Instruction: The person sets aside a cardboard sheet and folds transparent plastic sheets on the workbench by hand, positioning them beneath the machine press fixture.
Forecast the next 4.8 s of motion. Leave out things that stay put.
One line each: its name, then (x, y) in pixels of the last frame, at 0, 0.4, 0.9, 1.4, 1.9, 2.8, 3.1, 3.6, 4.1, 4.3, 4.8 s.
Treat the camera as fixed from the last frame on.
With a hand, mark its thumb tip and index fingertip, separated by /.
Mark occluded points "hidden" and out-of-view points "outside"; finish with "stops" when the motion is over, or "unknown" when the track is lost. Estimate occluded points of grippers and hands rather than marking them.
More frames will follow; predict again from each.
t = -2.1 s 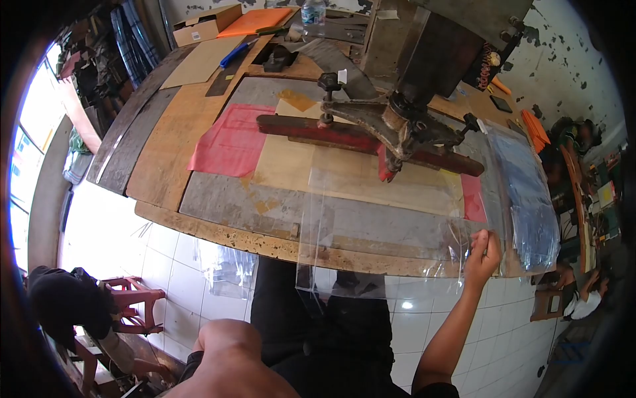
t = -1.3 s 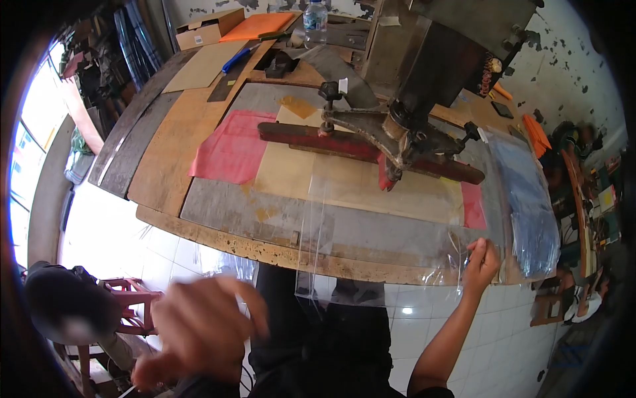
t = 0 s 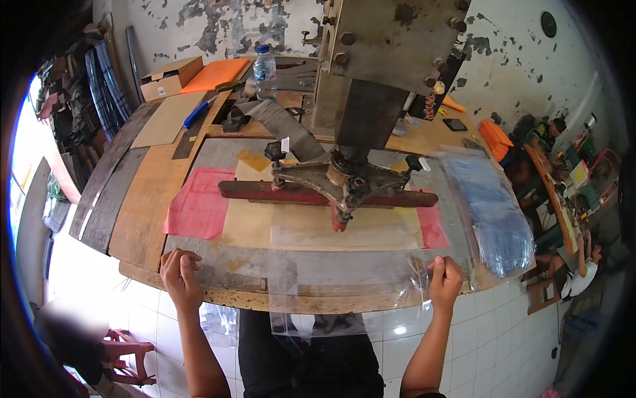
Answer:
clear folded plastic sleeve: (348, 274) (349, 274) (348, 272) (347, 270) (346, 275) (359, 297) (353, 298) (358, 293) (358, 294) (356, 296) (343, 294)
left hand: (184, 253)/(196, 262) (184, 253)/(196, 263) (185, 254)/(196, 264) (184, 255)/(194, 263) (188, 257)/(196, 265) (276, 272)/(263, 240) (273, 271)/(260, 241) (279, 265)/(267, 243) (268, 266)/(270, 258) (264, 266)/(261, 262) (266, 267)/(259, 248)
right hand: (439, 257)/(435, 269) (438, 256)/(435, 270) (439, 256)/(435, 269) (429, 242)/(425, 239) (417, 237)/(418, 223) (428, 268)/(431, 248) (423, 263)/(420, 255) (423, 254)/(420, 253) (423, 254)/(419, 252) (421, 253)/(416, 253) (431, 246)/(429, 250)

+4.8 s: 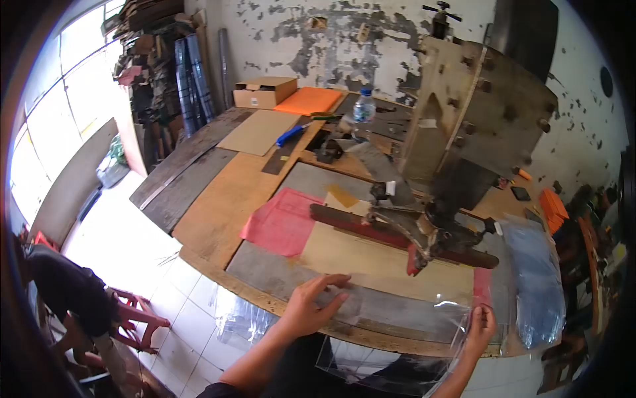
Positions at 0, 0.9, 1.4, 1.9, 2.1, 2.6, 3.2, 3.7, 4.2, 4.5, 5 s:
clear folded plastic sleeve: (397, 333) (424, 332) (407, 342) (405, 349) (404, 352) (422, 350) (446, 336) (442, 319) (410, 311) (421, 318) (413, 335)
long thin metal strip: (176, 176) (174, 184) (150, 213) (566, 250) (505, 283) (528, 321) (598, 264) (583, 255) (578, 245) (573, 246) (573, 242)
left hand: (342, 295)/(341, 278) (163, 187)/(158, 190) (177, 272)/(189, 265) (479, 363)/(479, 348) (473, 340)/(471, 329) (478, 351)/(484, 331) (448, 365)/(467, 328) (433, 352)/(452, 329) (427, 361)/(441, 340) (434, 352)/(439, 338) (421, 364)/(441, 346)
right hand: (479, 307)/(476, 310) (487, 300)/(491, 297) (477, 311)/(478, 305) (466, 331)/(464, 321) (483, 334)/(472, 327) (511, 359)/(506, 353) (591, 275)/(588, 275) (582, 256)/(582, 254) (576, 252)/(575, 250) (575, 249)/(574, 246) (574, 247)/(573, 243)

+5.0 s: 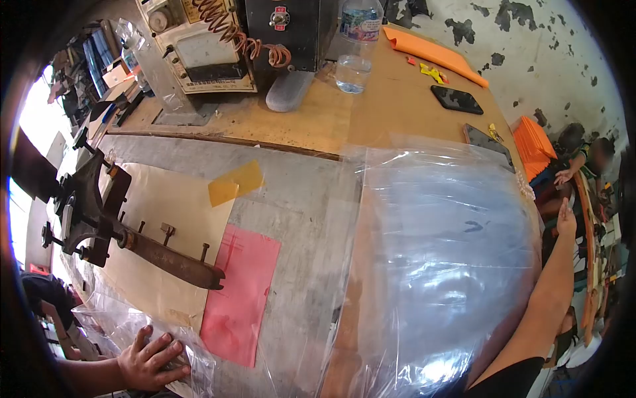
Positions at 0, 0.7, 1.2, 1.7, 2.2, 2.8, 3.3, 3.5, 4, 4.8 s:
clear folded plastic sleeve: (139, 338) (140, 339) (142, 340) (143, 339) (157, 340) (163, 354) (160, 357) (168, 351) (161, 353) (186, 376)
left hand: (172, 378)/(185, 370) (173, 377)/(185, 372) (175, 377)/(187, 372) (175, 376)/(188, 372) (181, 378)/(200, 371) (191, 393)/(208, 382) (192, 395)/(197, 389) outside/(205, 385) outside/(196, 384) outside
right hand: (569, 207)/(566, 199) (569, 209)/(567, 201) (570, 209)/(567, 203) (571, 208)/(568, 202) (533, 156)/(529, 149) (500, 175)/(505, 158) (501, 62)/(499, 67) (503, 9)/(501, 16) unknown

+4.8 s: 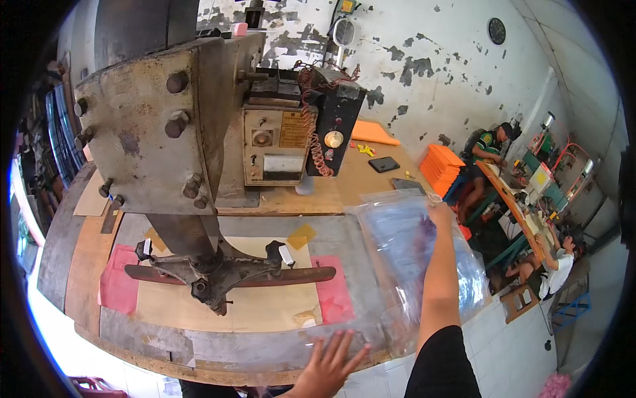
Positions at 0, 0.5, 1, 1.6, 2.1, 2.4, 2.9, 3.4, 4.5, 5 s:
clear folded plastic sleeve: (323, 353) (331, 350) (332, 344) (328, 351) (328, 354) (332, 365) (319, 372) (359, 364) hidden hidden
gray smartphone: (407, 186) (408, 186) (370, 174) stops
left hand: (346, 374)/(360, 343) (364, 377)/(386, 343) (364, 377)/(385, 340) (363, 377)/(384, 342) (362, 380)/(386, 348) (365, 376)/(383, 344) (357, 379)/(365, 346) (351, 365)/(376, 338) unknown
right hand: (427, 207)/(433, 209) (396, 193)/(401, 185) (368, 184)/(368, 174) (377, 189)/(384, 180) (453, 208)/(462, 204) (425, 380)/(428, 379) outside (331, 396)/outside unknown

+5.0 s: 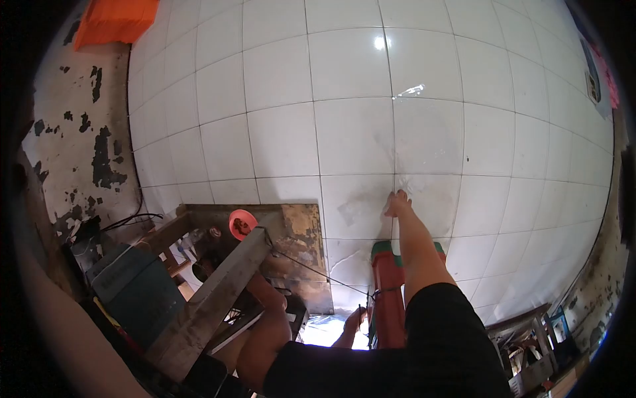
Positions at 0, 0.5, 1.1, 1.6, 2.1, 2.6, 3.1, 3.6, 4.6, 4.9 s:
clear flat plastic sheet: (417, 144) (411, 164) (412, 219) hidden hidden hidden hidden hidden hidden hidden

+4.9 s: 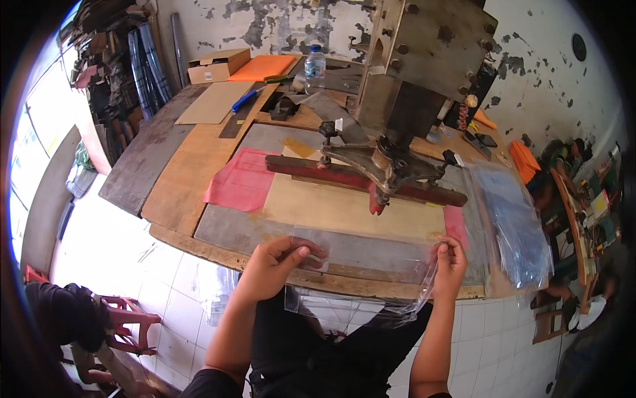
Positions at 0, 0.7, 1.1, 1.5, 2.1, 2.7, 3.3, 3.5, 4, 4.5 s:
clear folded plastic sleeve: (360, 279) (357, 277) (350, 280) (354, 287) (365, 287) (365, 289) (376, 306) (371, 306) (370, 308) (366, 310)
left hand: (306, 250)/(316, 247) (289, 237)/(300, 241) (274, 230)/(285, 238) (247, 263)/(228, 238) (349, 293)/(336, 266) (354, 295)/(339, 278) (385, 294)/(373, 283) (360, 285)/(355, 284) (358, 302)/(355, 285) (367, 308)/(361, 292)
right hand: (442, 243)/(440, 237) (441, 249)/(438, 243) (425, 258)/(429, 238) (423, 259)/(426, 248) (423, 253)/(425, 245) (422, 255)/(423, 245) (399, 297)/(407, 270) (393, 312)/(398, 281) (387, 317)/(390, 295) (381, 311)/(384, 298)

